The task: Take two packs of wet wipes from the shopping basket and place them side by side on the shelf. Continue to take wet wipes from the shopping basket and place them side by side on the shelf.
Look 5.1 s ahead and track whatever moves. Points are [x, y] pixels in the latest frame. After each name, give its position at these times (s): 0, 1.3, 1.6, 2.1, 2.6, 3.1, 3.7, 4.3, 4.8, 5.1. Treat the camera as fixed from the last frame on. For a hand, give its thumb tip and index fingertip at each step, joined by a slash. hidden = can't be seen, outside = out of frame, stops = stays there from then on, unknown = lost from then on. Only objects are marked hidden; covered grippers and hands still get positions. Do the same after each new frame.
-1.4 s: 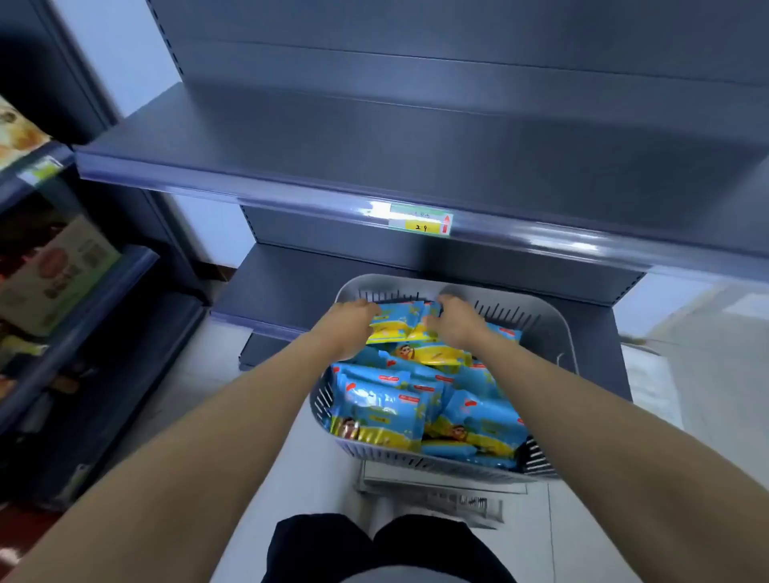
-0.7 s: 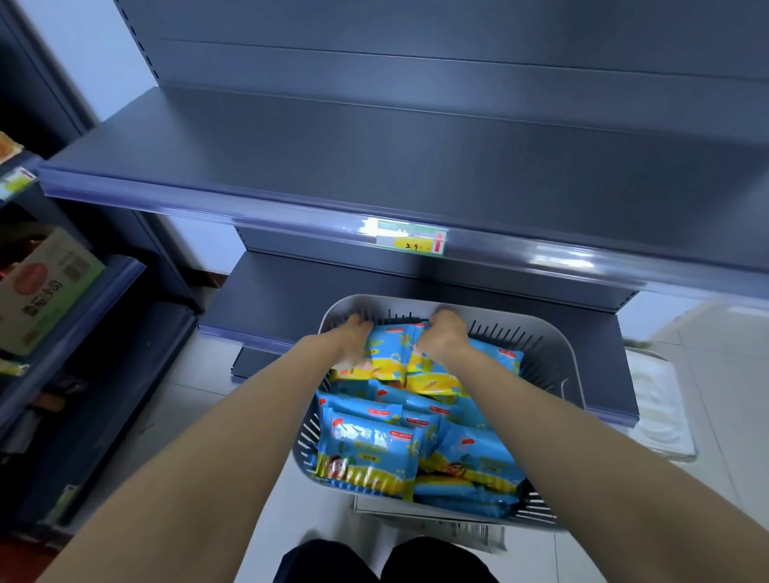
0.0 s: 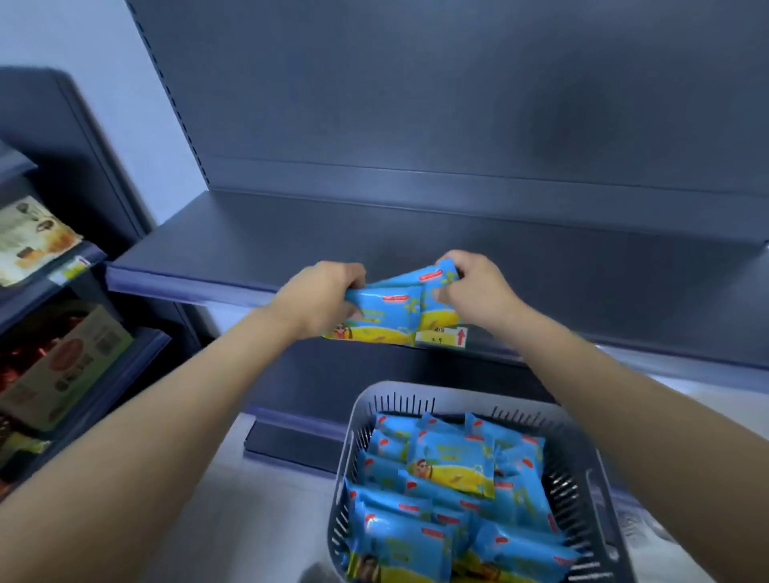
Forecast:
blue and yellow wet wipes pack: [375, 315] [263, 203] stops
blue and yellow wet wipes pack: [428, 295] [322, 207] stops
blue and yellow wet wipes pack: [402, 547] [402, 547] [402, 547] [402, 547] [402, 547] [403, 548] [383, 410] [240, 216] [250, 217] [259, 210]
blue and yellow wet wipes pack: [452, 463] [452, 463] [452, 463] [452, 463] [452, 463] [441, 454] [427, 361] [310, 208] [310, 215] [314, 213]
left hand: [353, 313]/[354, 297] [257, 185]/[264, 175] [271, 176]/[276, 162] [334, 204]/[340, 172] [436, 474]/[441, 438] [387, 541]/[391, 495] [358, 396]/[358, 379] [228, 211]/[224, 197] [242, 207]/[242, 190] [253, 208]/[256, 187]
right hand: [437, 296]/[435, 286] [336, 190]/[348, 187] [330, 180]/[342, 168] [374, 217]/[378, 181] [491, 434]/[485, 397] [455, 481]/[469, 425] [446, 366]/[445, 346] [315, 208]/[322, 190] [318, 209]/[325, 193] [325, 204]/[334, 187]

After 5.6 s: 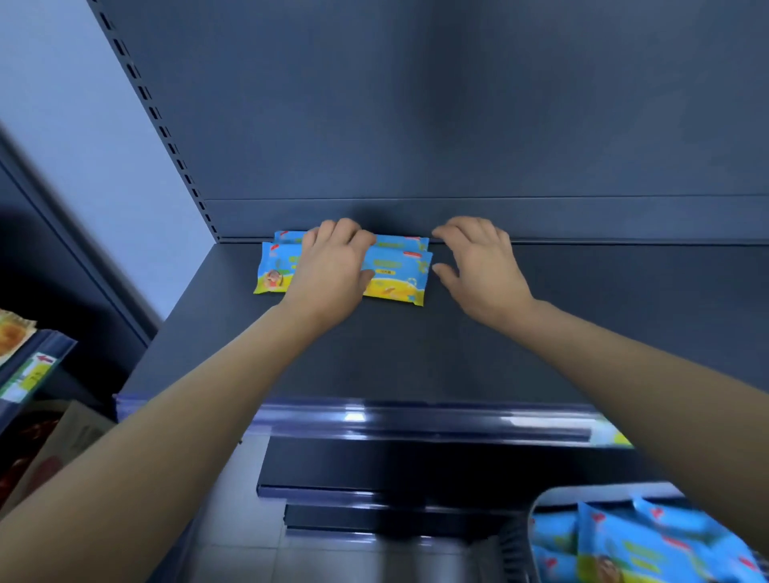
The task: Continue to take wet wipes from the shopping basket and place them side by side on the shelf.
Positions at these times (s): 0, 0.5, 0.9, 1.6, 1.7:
left hand: [370, 266]/[370, 233] outside outside outside outside
right hand: [440, 262]/[436, 231] outside outside/[757, 575] outside outside

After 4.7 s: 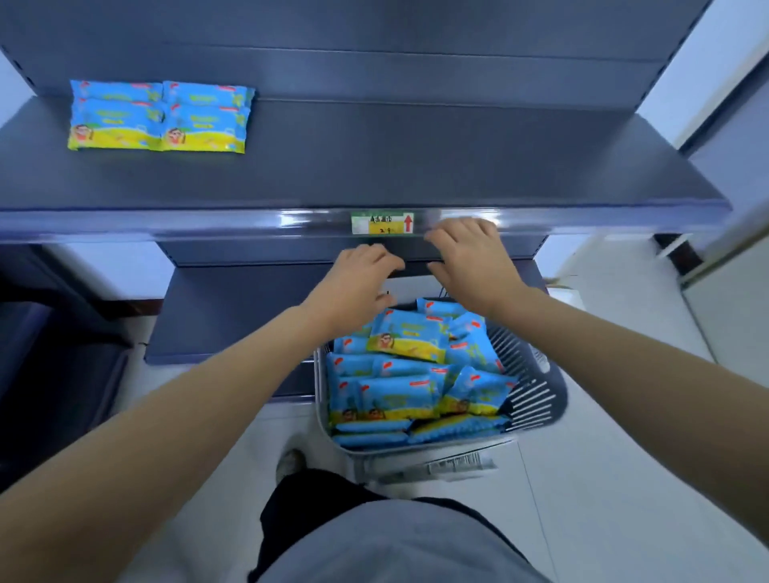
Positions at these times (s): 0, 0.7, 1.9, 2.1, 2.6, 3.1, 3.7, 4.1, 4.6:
blue and yellow wet wipes pack: [394, 398] [403, 396] [129, 121] [104, 127] [115, 120] [104, 115] stops
blue and yellow wet wipes pack: [408, 335] [404, 335] [233, 115] [207, 131] [206, 129] [199, 117] stops
left hand: [398, 292]/[404, 258] [383, 393]/[383, 371] [101, 115]/[99, 102] [73, 117]/[72, 107] [107, 122]/[92, 84] [151, 100]/[145, 66] [382, 246]/[385, 210] [405, 373]/[403, 345] [387, 395]/[387, 385]
right hand: [441, 270]/[438, 247] [420, 340]/[419, 310] [234, 107]/[229, 91] [216, 118]/[208, 107] [209, 117]/[204, 89] [212, 89]/[213, 60] [413, 245]/[410, 217] [474, 328]/[461, 304] [454, 368]/[459, 350]

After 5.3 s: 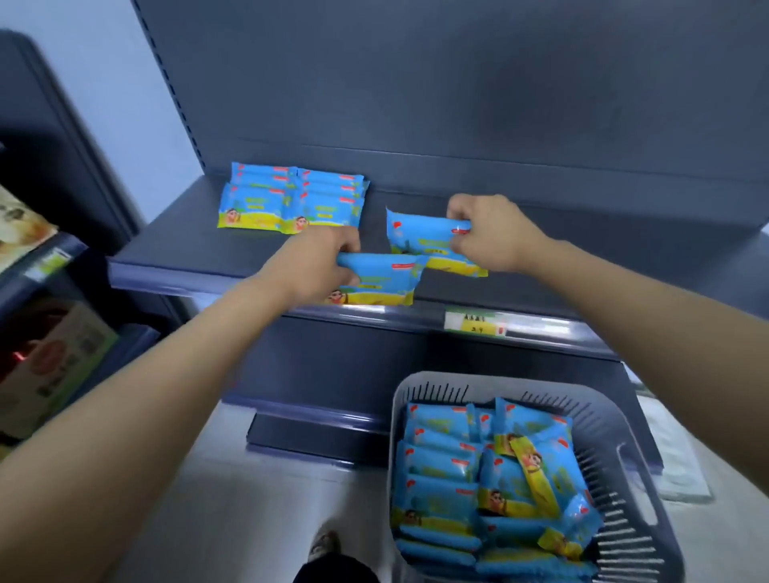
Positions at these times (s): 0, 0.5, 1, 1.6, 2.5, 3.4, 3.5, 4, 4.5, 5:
blue and yellow wet wipes pack: [376, 279] [235, 221] [248, 211] [252, 190] stops
blue and yellow wet wipes pack: [435, 244] [318, 223] [316, 215] [320, 220] [320, 220] [320, 220] [320, 220] hidden hidden hidden
blue and yellow wet wipes pack: [439, 463] [439, 463] [439, 463] [439, 463] [439, 463] [452, 460] [454, 422] [285, 233] [250, 224] [252, 212]
blue and yellow wet wipes pack: [547, 472] [547, 472] [547, 472] [547, 472] [547, 472] [525, 428] [523, 384] [374, 223] [325, 234] [320, 215]
left hand: [353, 283]/[349, 266] [228, 218]/[229, 199] [244, 212]/[244, 183] [290, 206]/[294, 172] [501, 435]/[507, 398] [436, 447]/[443, 438] [437, 408]/[442, 396] [274, 225]/[277, 209] [239, 225]/[243, 195] [234, 212]/[236, 181]
right hand: [461, 239]/[458, 231] [336, 220]/[338, 208] [324, 214]/[334, 188] [350, 206]/[354, 178] [552, 435]/[539, 398] [541, 430]/[551, 430] [537, 382]/[538, 374] [376, 213]/[368, 197] [325, 229]/[319, 208] [326, 217]/[325, 188]

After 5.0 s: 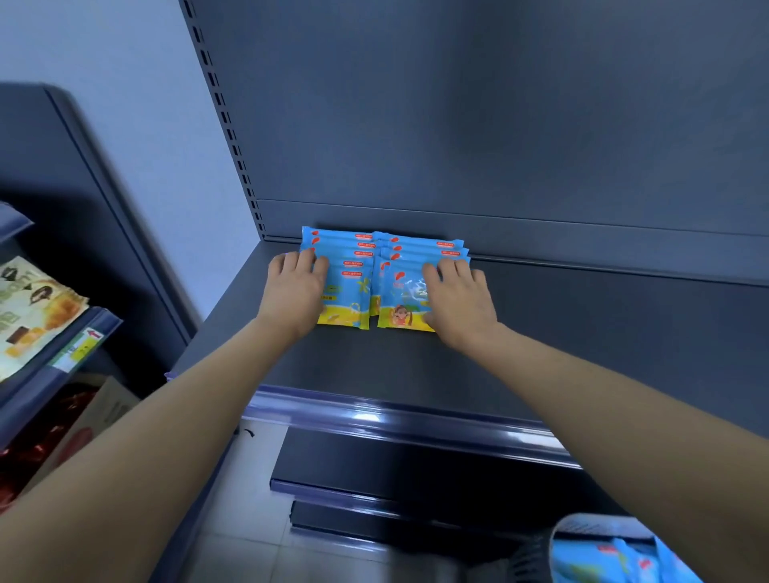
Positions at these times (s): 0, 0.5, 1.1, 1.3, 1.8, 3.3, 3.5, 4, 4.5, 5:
blue and yellow wet wipes pack: [416, 298] [405, 327] [405, 327] [405, 327] [405, 327] [405, 327] [405, 327] hidden hidden hidden
blue and yellow wet wipes pack: outside outside outside outside outside [329, 317] [330, 314] [326, 302] [306, 330] [306, 330]
blue and yellow wet wipes pack: outside outside outside outside outside [417, 351] [417, 348] [403, 309] [408, 363] [408, 363]
left hand: [315, 302]/[316, 262] [452, 336]/[450, 290] outside outside outside [322, 321]/[323, 281] [324, 316]/[330, 268] [313, 301]/[322, 258] [437, 334]/[438, 288] outside/[701, 535]
right hand: [432, 308]/[430, 270] [556, 342]/[555, 298] outside/[739, 555] outside/[731, 557] outside/[722, 562] [421, 362]/[421, 317] [421, 361]/[423, 312] [425, 320]/[418, 279] [530, 351]/[527, 305] [768, 577]/[740, 529]

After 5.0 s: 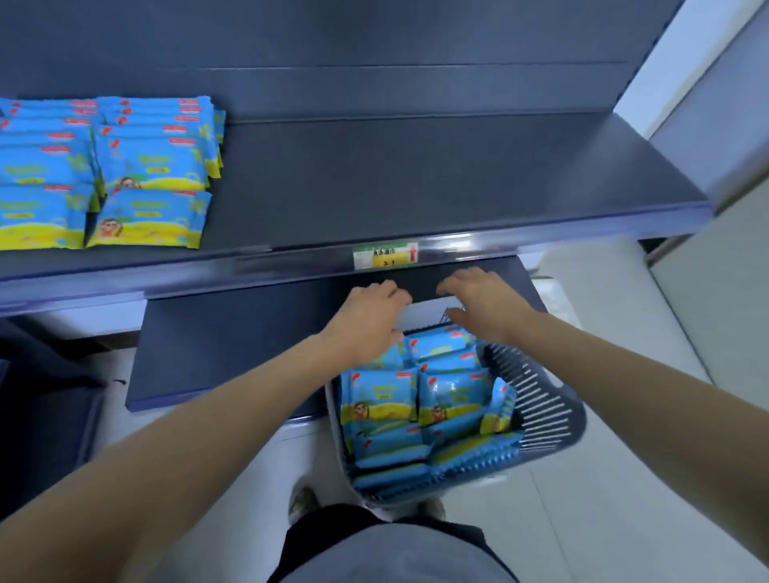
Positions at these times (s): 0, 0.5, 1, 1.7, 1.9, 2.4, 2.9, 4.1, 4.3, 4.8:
blue and yellow wet wipes pack: [380, 396] [388, 397] [389, 372] [53, 212] [22, 221] [33, 234] [37, 194] [63, 228] stops
blue and yellow wet wipes pack: [454, 396] [453, 394] [457, 378] [209, 192] [164, 204] [153, 218] [153, 186] [168, 207] stops
blue and yellow wet wipes pack: [499, 406] [499, 406] [499, 406] [499, 406] [499, 406] [499, 406] [499, 406] [499, 406] [494, 405] [512, 328]
left hand: [402, 327]/[408, 295] [369, 387]/[375, 363] [377, 373]/[370, 359] [34, 208]/[36, 175] outside [37, 232]/[23, 166] [48, 213]/[8, 142] [436, 378]/[431, 355] [431, 383]/[426, 359] [443, 384]/[432, 362]
right hand: [446, 307]/[438, 286] [466, 384]/[455, 357] [460, 375]/[454, 356] [211, 189]/[226, 178] [162, 205]/[173, 188] [145, 229]/[161, 180] [168, 203]/[153, 142] [496, 372]/[480, 353] [503, 400]/[481, 379] [512, 313]/[501, 302]

